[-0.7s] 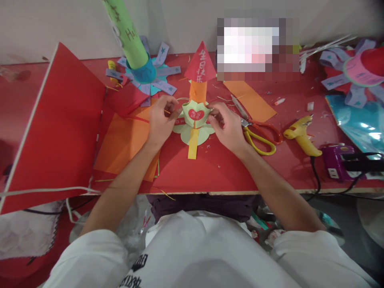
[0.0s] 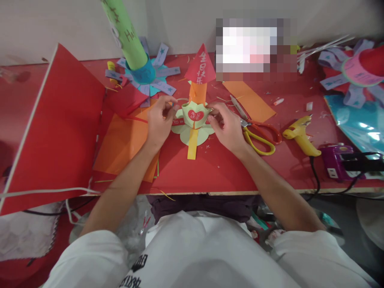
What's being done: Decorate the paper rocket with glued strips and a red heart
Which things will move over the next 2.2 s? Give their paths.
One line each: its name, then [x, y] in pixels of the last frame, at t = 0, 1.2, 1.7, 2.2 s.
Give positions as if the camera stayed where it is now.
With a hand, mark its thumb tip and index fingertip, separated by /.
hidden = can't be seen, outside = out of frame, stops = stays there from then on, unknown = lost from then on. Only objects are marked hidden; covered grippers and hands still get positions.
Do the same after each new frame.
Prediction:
paper rocket with red heart: [196, 103] [195, 106] [195, 102] [176, 89]
right hand: [210, 117]/[206, 108] [208, 118]/[207, 107] [211, 119]/[209, 100] [221, 114]/[210, 128]

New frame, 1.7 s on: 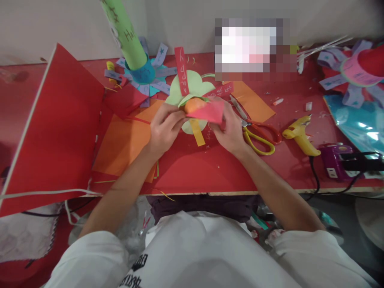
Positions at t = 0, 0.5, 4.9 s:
paper rocket with red heart: [194, 102] [176, 89] hidden
right hand: [211, 119]/[209, 100] [221, 115]/[210, 128] [218, 116]/[217, 119]

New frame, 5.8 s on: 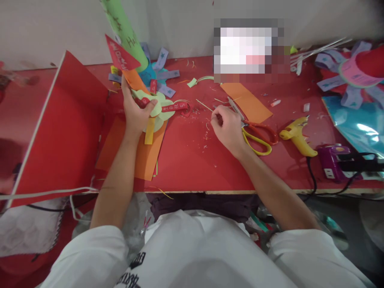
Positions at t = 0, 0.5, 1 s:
paper rocket with red heart: [139, 91] [111, 79] [118, 85]
thin curved pale paper strip: hidden [161, 115] [182, 103]
left hand: [156, 103]/[122, 75] [127, 90]/[79, 73] [164, 110]/[169, 105]
right hand: [214, 119]/[214, 119] [208, 118]/[215, 124] [223, 94]/[220, 90]

